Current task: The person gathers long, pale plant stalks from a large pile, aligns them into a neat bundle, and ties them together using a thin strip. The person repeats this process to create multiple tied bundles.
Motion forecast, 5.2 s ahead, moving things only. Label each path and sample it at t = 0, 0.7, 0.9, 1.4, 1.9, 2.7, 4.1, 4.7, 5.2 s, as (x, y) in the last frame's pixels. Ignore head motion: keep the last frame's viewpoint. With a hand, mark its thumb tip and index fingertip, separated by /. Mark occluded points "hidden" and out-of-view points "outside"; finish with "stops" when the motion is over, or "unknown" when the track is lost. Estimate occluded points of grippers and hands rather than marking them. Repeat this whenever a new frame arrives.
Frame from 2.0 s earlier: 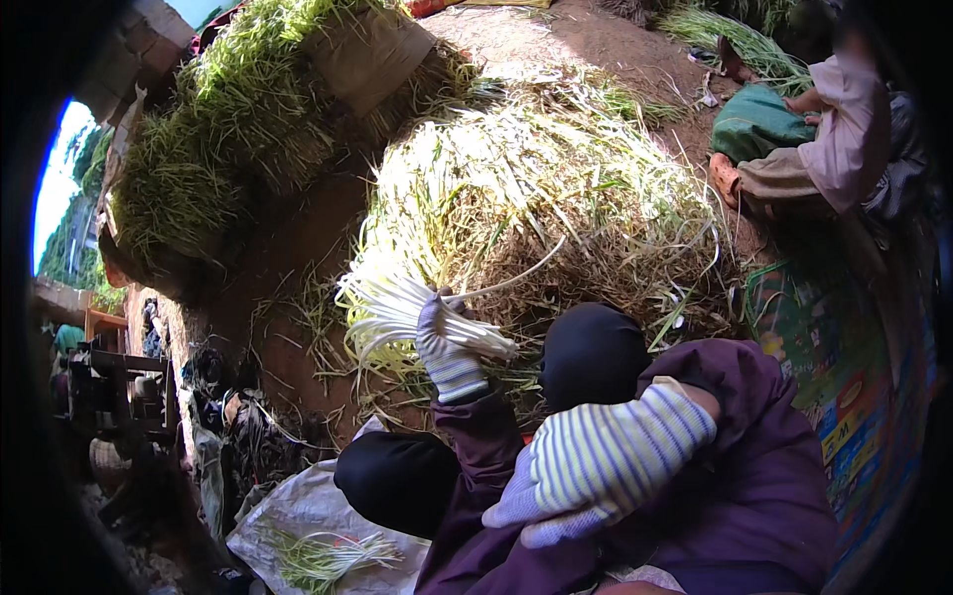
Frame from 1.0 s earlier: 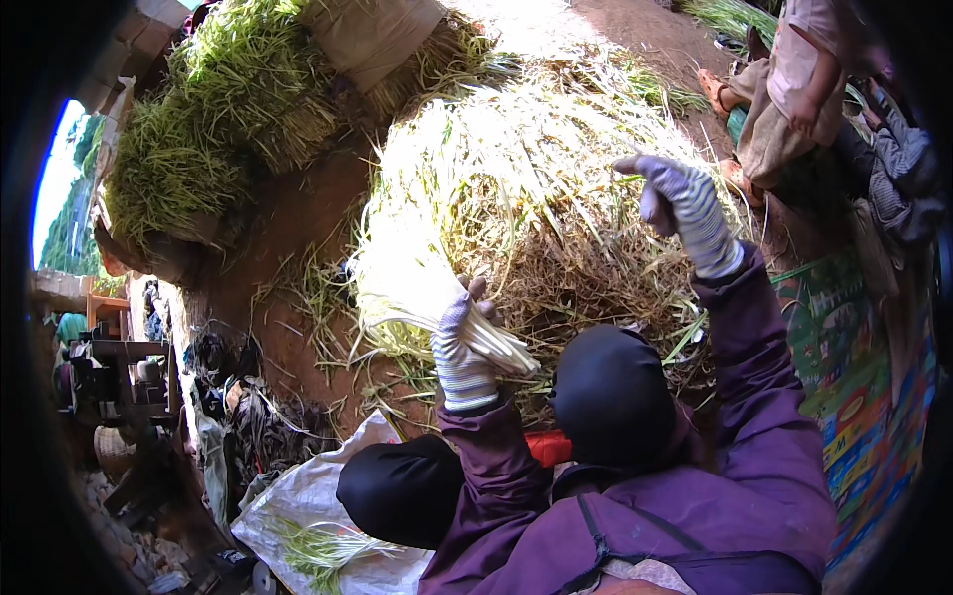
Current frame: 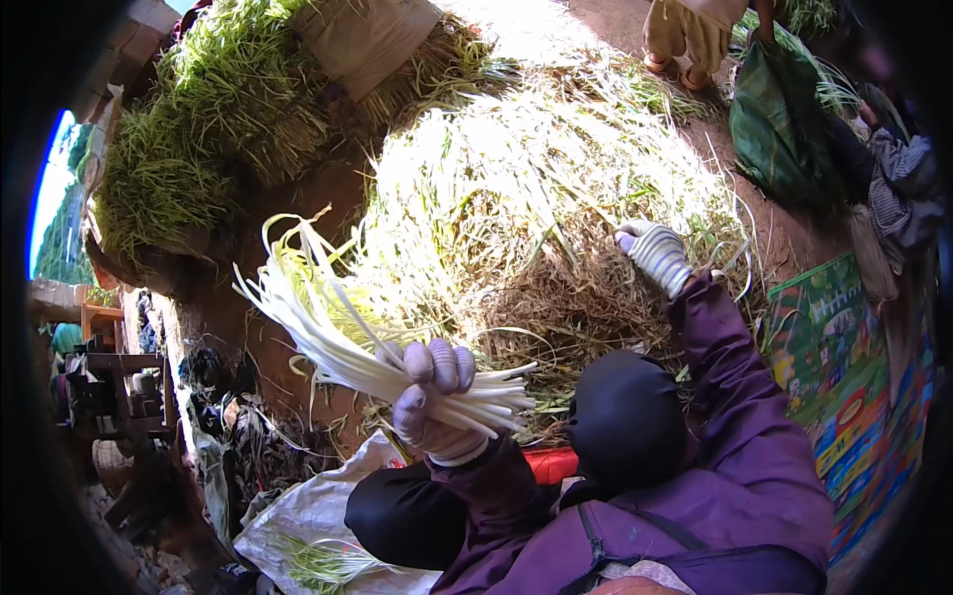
bundle of pale peeled stalks: (372, 357) (454, 302) (462, 298) (466, 286) (475, 285) (456, 305) (453, 329) (465, 325) (449, 341)
long pale stalk: (599, 211) (598, 233) (552, 247) (525, 263) (537, 269) (555, 324) (567, 339) (641, 199) hidden
left hand: (415, 402)/(388, 353) (499, 307)/(510, 298) (529, 299)/(533, 293) (551, 307)/(549, 304) (559, 298)/(551, 296) (519, 308)/(504, 293) (481, 318)/(490, 302) (502, 312)/(509, 296) (455, 332)/(448, 295)
right hand: (619, 238)/(621, 236) (622, 308)/(618, 289) (597, 332)/(592, 306) (562, 318)/(562, 304) (574, 302)/(582, 300) (736, 243)/(747, 233) (807, 230)/(812, 223) (657, 282)/(632, 291) (579, 280)/(572, 253)

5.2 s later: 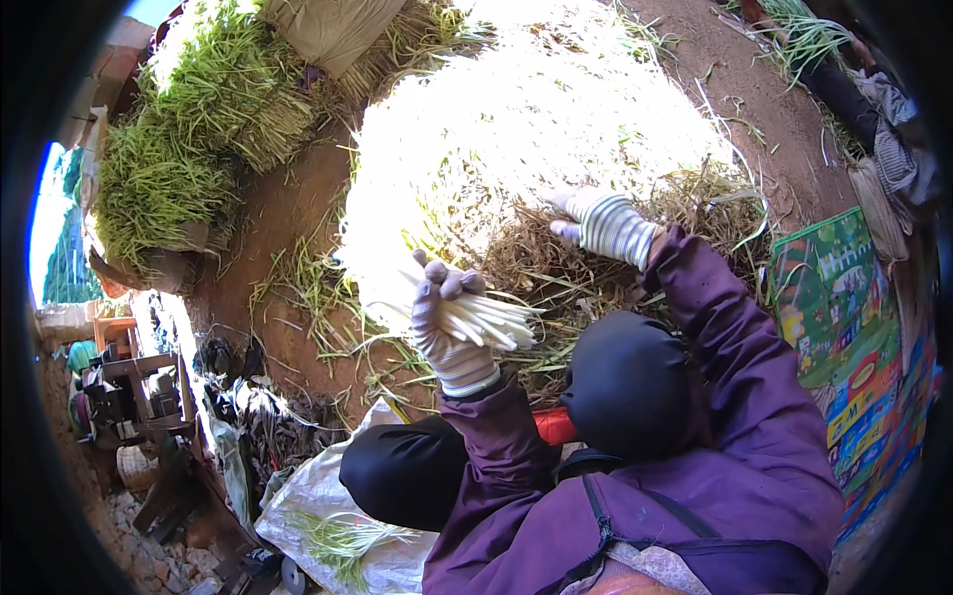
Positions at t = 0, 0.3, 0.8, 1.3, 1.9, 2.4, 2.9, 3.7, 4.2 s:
bundle of pale peeled stalks: (420, 300) (418, 296) (427, 285) (466, 250) (472, 247) (478, 247) (458, 248) (418, 295) (410, 289)
long pale stalk: hidden hidden (536, 216) (522, 227) (576, 246) (691, 218) (732, 62) hidden hidden
left hand: (424, 290)/(417, 254) (424, 287)/(414, 253) (451, 276)/(442, 248) (526, 254)/(520, 248) (537, 265)/(528, 267) (534, 275)/(516, 274) (519, 276)/(512, 279) (424, 308)/(434, 256) (414, 297)/(415, 253)
right hand: (560, 232)/(552, 205) (640, 341)/(627, 327) (559, 248)/(568, 237) (565, 283)/(563, 270) (611, 171)/(594, 183) (851, 139)/(812, 101) (822, 5)/outside (532, 214)/(533, 199) (573, 222)/(585, 213)

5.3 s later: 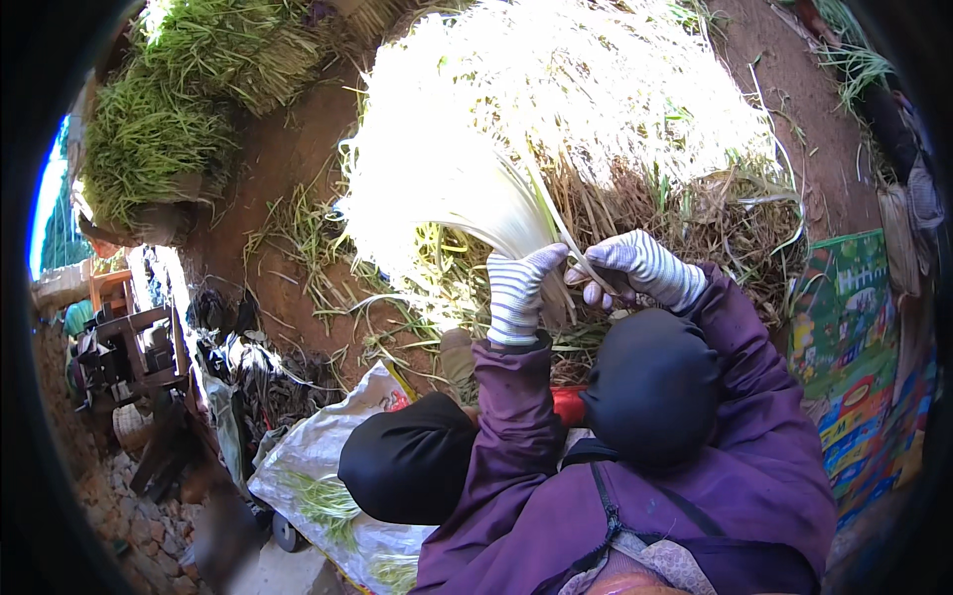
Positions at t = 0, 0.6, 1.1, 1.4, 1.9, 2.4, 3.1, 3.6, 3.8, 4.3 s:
bundle of pale peeled stalks: (488, 216) (485, 219) (462, 229) (470, 232) (411, 278) (458, 267) (417, 271) (412, 284) (424, 288) (429, 281)
long pale stalk: (551, 211) (537, 206) (523, 219) (528, 210) (507, 268) (575, 237) (611, 237) (570, 266) (568, 268) (577, 202)
left hand: (560, 248)/(552, 236) (555, 247)/(546, 237) (543, 247)/(528, 232) (546, 246)/(525, 228) (460, 265)/(434, 244) (504, 248)/(496, 234) (453, 257)/(441, 237) (440, 265)/(452, 248) (449, 266)/(452, 247) (453, 273)/(447, 243)
right hand: (592, 252)/(576, 275) (571, 268)/(567, 267) (591, 238)/(581, 247) (586, 235)/(589, 239) (726, 211)/(728, 196) (622, 227)/(587, 228) (786, 208)/(773, 221) (863, 230)/(871, 219) (788, 246)/(786, 195) (756, 261)/(727, 264)

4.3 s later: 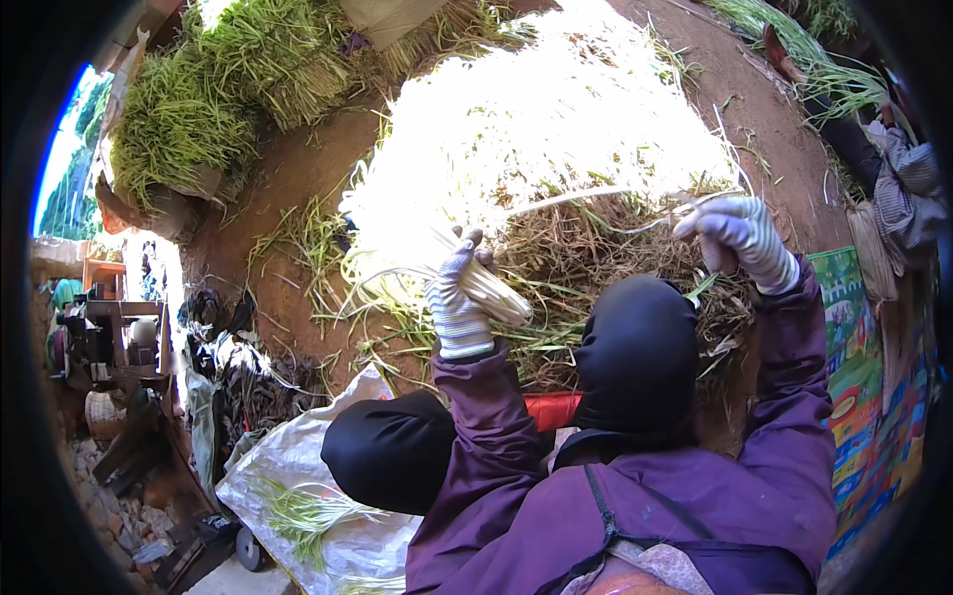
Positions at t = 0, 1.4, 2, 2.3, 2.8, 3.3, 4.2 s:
bundle of pale peeled stalks: (439, 256) (478, 229) (497, 217) (500, 214) (502, 219) (470, 236) (409, 256)
long pale stalk: hidden (603, 210) (557, 220) (553, 208) (551, 212) (533, 239) (537, 243)
left hand: (462, 246)/(458, 230) (523, 232)/(523, 224) (559, 241)/(549, 237) (565, 250)/(555, 236) (567, 239)/(561, 230) (520, 226)/(513, 224) (429, 240)/(436, 233)
right hand: (705, 216)/(685, 229) (615, 252)/(612, 240) (587, 291)/(586, 277) (568, 227)/(564, 237) (576, 240)/(577, 237) (613, 238)/(610, 246) (754, 216)/(759, 196)

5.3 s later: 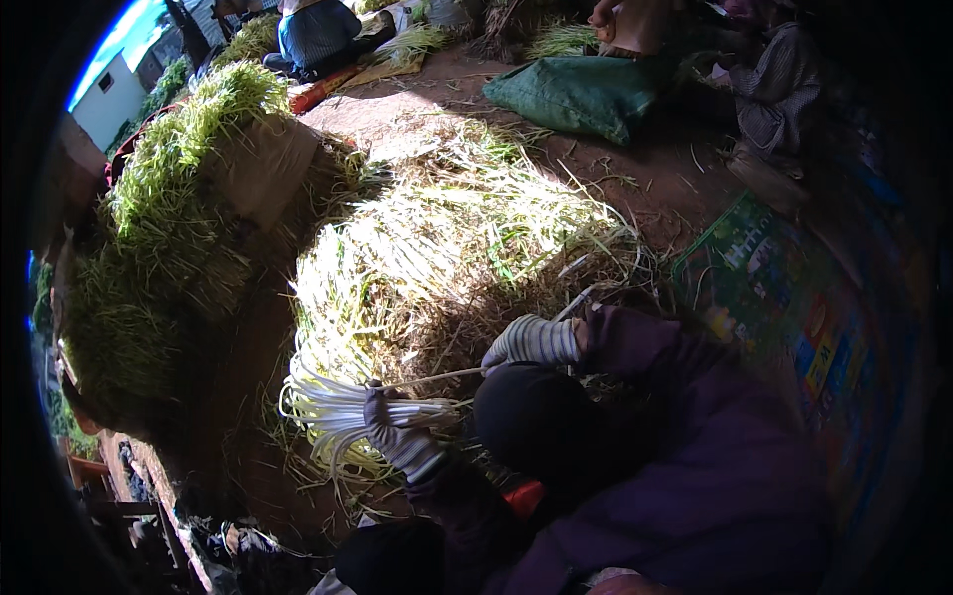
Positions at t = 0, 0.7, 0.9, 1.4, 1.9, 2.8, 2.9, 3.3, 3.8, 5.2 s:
bundle of pale peeled stalks: (357, 409) (377, 395) (378, 387) (285, 458) (311, 445) (366, 385) (379, 378) (394, 370) (400, 373) (405, 369)
long pale stalk: (439, 376) (399, 352) (397, 360) hidden hidden hidden hidden hidden hidden hidden
long pale stalk: hidden hidden hidden hidden hidden (433, 327) (431, 334) (435, 337) (446, 335) (459, 328)
left hand: (366, 397)/(367, 386) (407, 382)/(406, 368) (413, 379)/(415, 363) (281, 484)/(267, 455) (306, 455)/(300, 430) (407, 379)/(406, 367) (423, 372)/(423, 365) (446, 372)/(447, 368) (442, 375)/(445, 366) (453, 365)/(450, 356)
right hand: (489, 379)/(483, 369) (433, 357)/(443, 358) (444, 383)/(452, 380) (462, 371)/(461, 359) (436, 318)/(445, 308) (477, 372)/(473, 353) (478, 380)/(473, 362) (453, 357)/(453, 352) (462, 358)/(469, 365) (455, 335)/(458, 350)

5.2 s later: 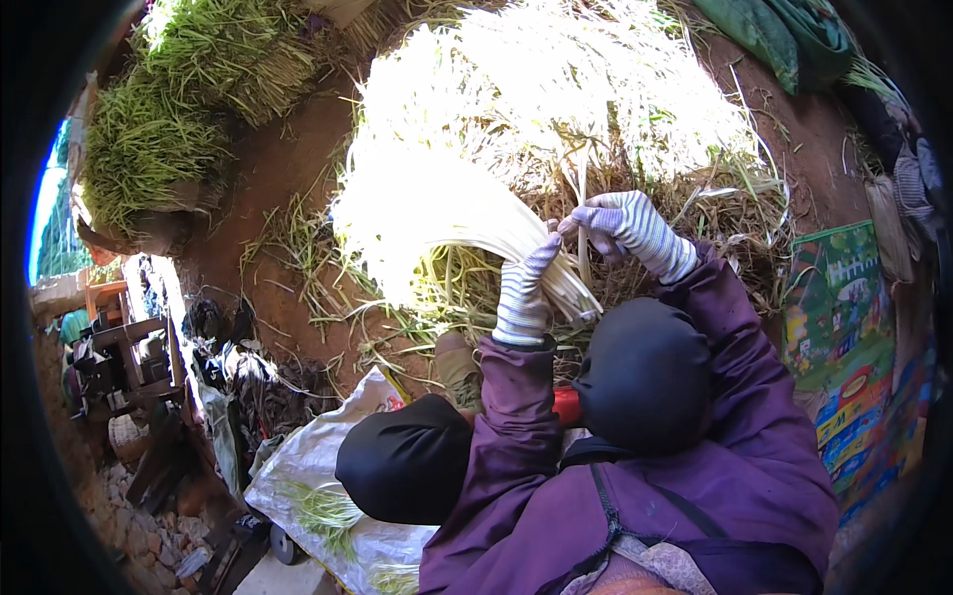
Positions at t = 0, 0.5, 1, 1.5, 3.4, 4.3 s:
bundle of pale peeled stalks: (491, 223) (494, 219) (453, 245) (492, 243) (463, 255) (475, 228)
long pale stalk: (582, 201) (613, 201) (607, 199) (536, 210) (509, 263) (541, 208)
left hand: (556, 241)/(552, 226) (573, 258)/(562, 237) (524, 263)/(512, 237) (534, 254)/(538, 247) (493, 261)/(498, 251) (529, 249)/(528, 243)
right hand: (580, 211)/(571, 228) (609, 201)/(590, 218) (595, 217)/(587, 208) (572, 264)/(568, 286) (733, 191)/(728, 171) (569, 262)/(560, 243)

